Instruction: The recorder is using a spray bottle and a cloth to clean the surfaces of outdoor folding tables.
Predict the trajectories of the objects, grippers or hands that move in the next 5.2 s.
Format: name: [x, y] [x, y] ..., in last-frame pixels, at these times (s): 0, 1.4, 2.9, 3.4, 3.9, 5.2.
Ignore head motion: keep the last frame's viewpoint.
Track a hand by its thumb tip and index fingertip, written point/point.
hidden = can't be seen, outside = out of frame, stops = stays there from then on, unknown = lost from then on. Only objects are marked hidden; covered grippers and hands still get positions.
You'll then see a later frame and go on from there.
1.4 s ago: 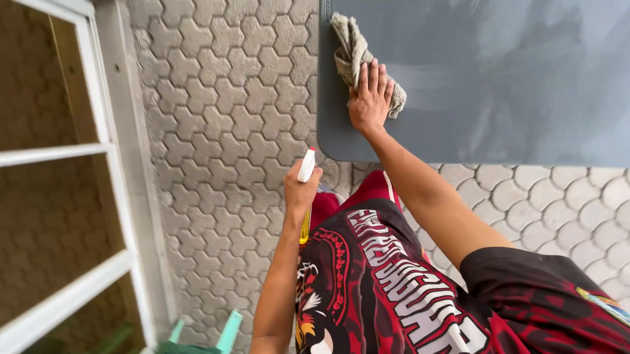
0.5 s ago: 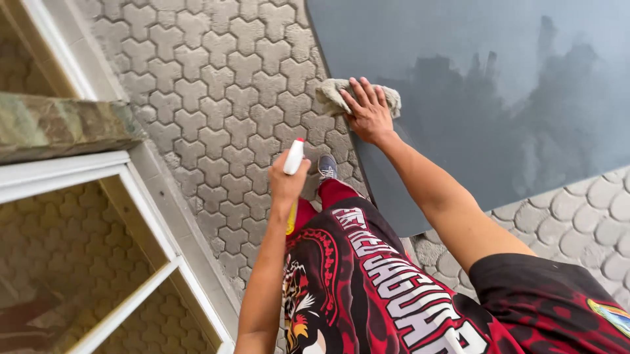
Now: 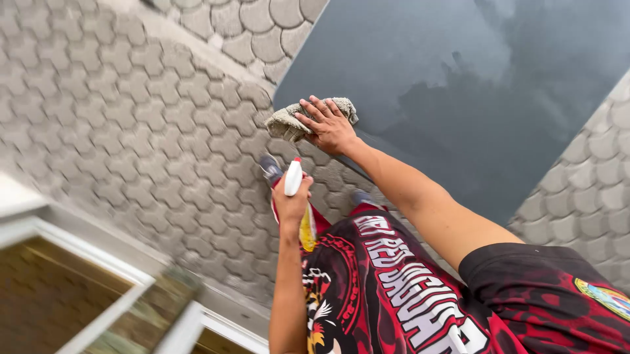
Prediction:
spray bottle with white head and yellow body: [293, 180] [303, 46] [230, 87] [205, 116] [245, 109] [300, 41]
grey-beige cleaning cloth: [307, 118] [454, 121] hidden [353, 110] [293, 98] [438, 136]
left hand: [311, 181]/[306, 177] [310, 60]/[310, 56] [241, 97]/[240, 94] [214, 127]/[215, 122] [256, 121]/[253, 115] [305, 56]/[305, 53]
right hand: [307, 137]/[297, 115] [445, 104]/[469, 101] unknown

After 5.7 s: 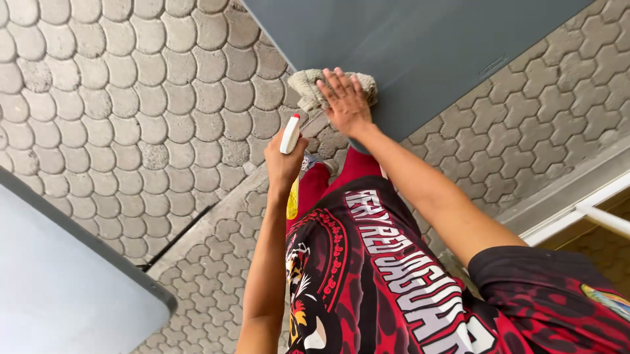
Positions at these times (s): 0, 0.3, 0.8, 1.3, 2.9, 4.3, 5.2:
spray bottle with white head and yellow body: [289, 137] [278, 131] [275, 76] [256, 42] outside [211, 33] outside
grey-beige cleaning cloth: [330, 88] [325, 83] outside outside outside outside [283, 6]
left hand: [307, 139]/[301, 135] [294, 139]/[290, 135] [290, 85]/[286, 82] [269, 52]/[267, 47] outside [232, 36]/[229, 34] outside
right hand: [322, 104]/[318, 79] [320, 102]/[322, 71] [315, 15]/outside outside outside outside [283, 34]/outside

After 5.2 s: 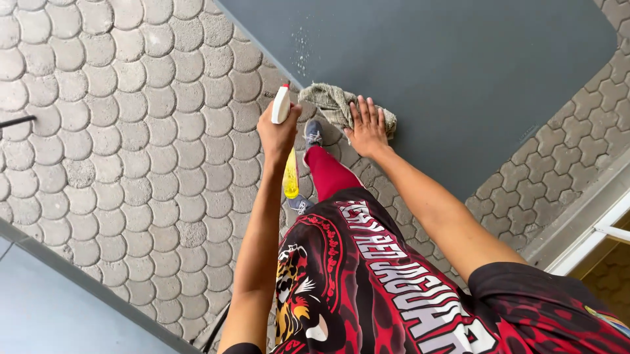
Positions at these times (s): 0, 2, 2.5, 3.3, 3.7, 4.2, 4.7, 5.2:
spray bottle with white head and yellow body: [281, 107] [318, 23] [302, 10] [283, 25] [277, 46] [256, 100] [236, 119] [210, 59]
grey-beige cleaning cloth: [345, 108] hidden outside [306, 30] [289, 49] [307, 85] [298, 73] [238, 3]
left hand: [298, 107]/[292, 107] [327, 33]/[325, 30] [315, 19]/[312, 16] [298, 31]/[294, 31] [291, 47]/[287, 50] [272, 98]/[268, 99] [251, 116]/[247, 116] [224, 58]/[222, 58]

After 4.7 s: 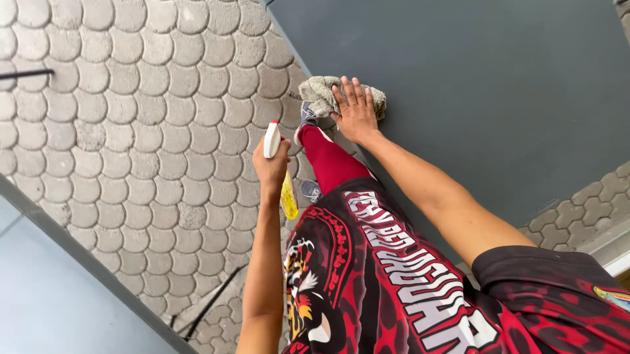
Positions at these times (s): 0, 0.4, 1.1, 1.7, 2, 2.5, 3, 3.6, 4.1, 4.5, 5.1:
spray bottle with white head and yellow body: [272, 142] [258, 77] outside outside outside outside outside outside outside outside outside
grey-beige cleaning cloth: [339, 97] [292, 15] outside [356, 13] [341, 27] outside outside [263, 3] outside outside outside
left hand: [287, 142]/[284, 140] [272, 79]/[270, 78] [303, 1]/outside outside outside outside outside outside outside outside outside
right hand: [332, 113]/[335, 87] [287, 35]/[288, 5] outside unknown

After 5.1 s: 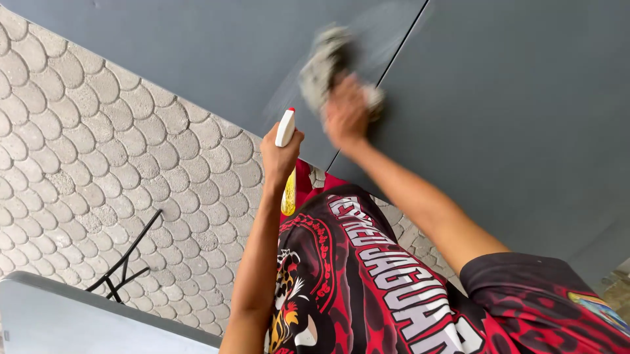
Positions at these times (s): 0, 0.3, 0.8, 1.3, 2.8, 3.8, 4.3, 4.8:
spray bottle with white head and yellow body: [285, 130] [291, 121] [267, 140] [228, 181] [111, 109] [114, 119] [137, 85] [136, 51]
grey-beige cleaning cloth: [333, 75] [335, 80] [303, 69] hidden [87, 24] [138, 46] [322, 2] [202, 10]
left hand: [299, 133]/[295, 133] [306, 125]/[301, 125] [282, 145]/[277, 142] [242, 182]/[239, 179] [125, 108]/[121, 105] [128, 123]/[125, 121] [151, 90]/[148, 86] [151, 57]/[148, 50]
right hand: [332, 97]/[338, 81] [348, 84]/[342, 64] [306, 97]/[312, 74] unknown

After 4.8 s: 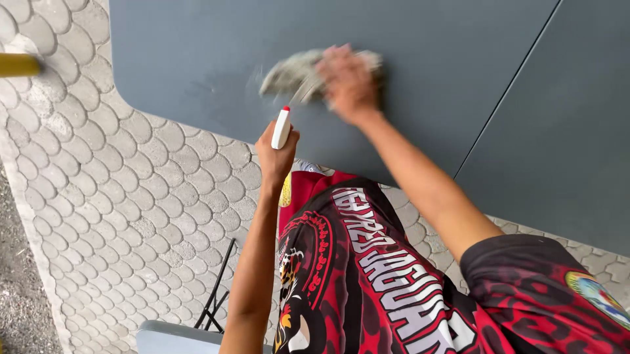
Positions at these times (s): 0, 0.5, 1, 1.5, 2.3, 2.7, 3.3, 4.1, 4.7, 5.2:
spray bottle with white head and yellow body: [282, 131] [315, 125] [269, 156] [219, 204] [148, 168] [97, 104] [93, 109] [100, 93] [92, 91] [90, 84]
grey-beige cleaning cloth: [319, 75] [288, 131] [465, 37] [252, 97] [182, 67] [119, 24] [301, 59] [185, 108] [279, 23] outside
left hand: [295, 134]/[291, 127] [321, 127]/[319, 113] [280, 159]/[276, 155] [231, 205]/[228, 200] [158, 173]/[155, 164] [112, 108]/[108, 102] [108, 115]/[106, 111] [113, 109]/[113, 104] [106, 104]/[107, 98] [107, 92]/[106, 88]
right hand: [330, 86]/[325, 63] [299, 139]/[292, 114] [442, 14]/[471, 0] [243, 106]/[242, 82] [183, 90]/[187, 60] [115, 42]/[93, 11] [286, 50]/[305, 41] [157, 114]/[156, 94] [259, 21]/[276, 9] outside

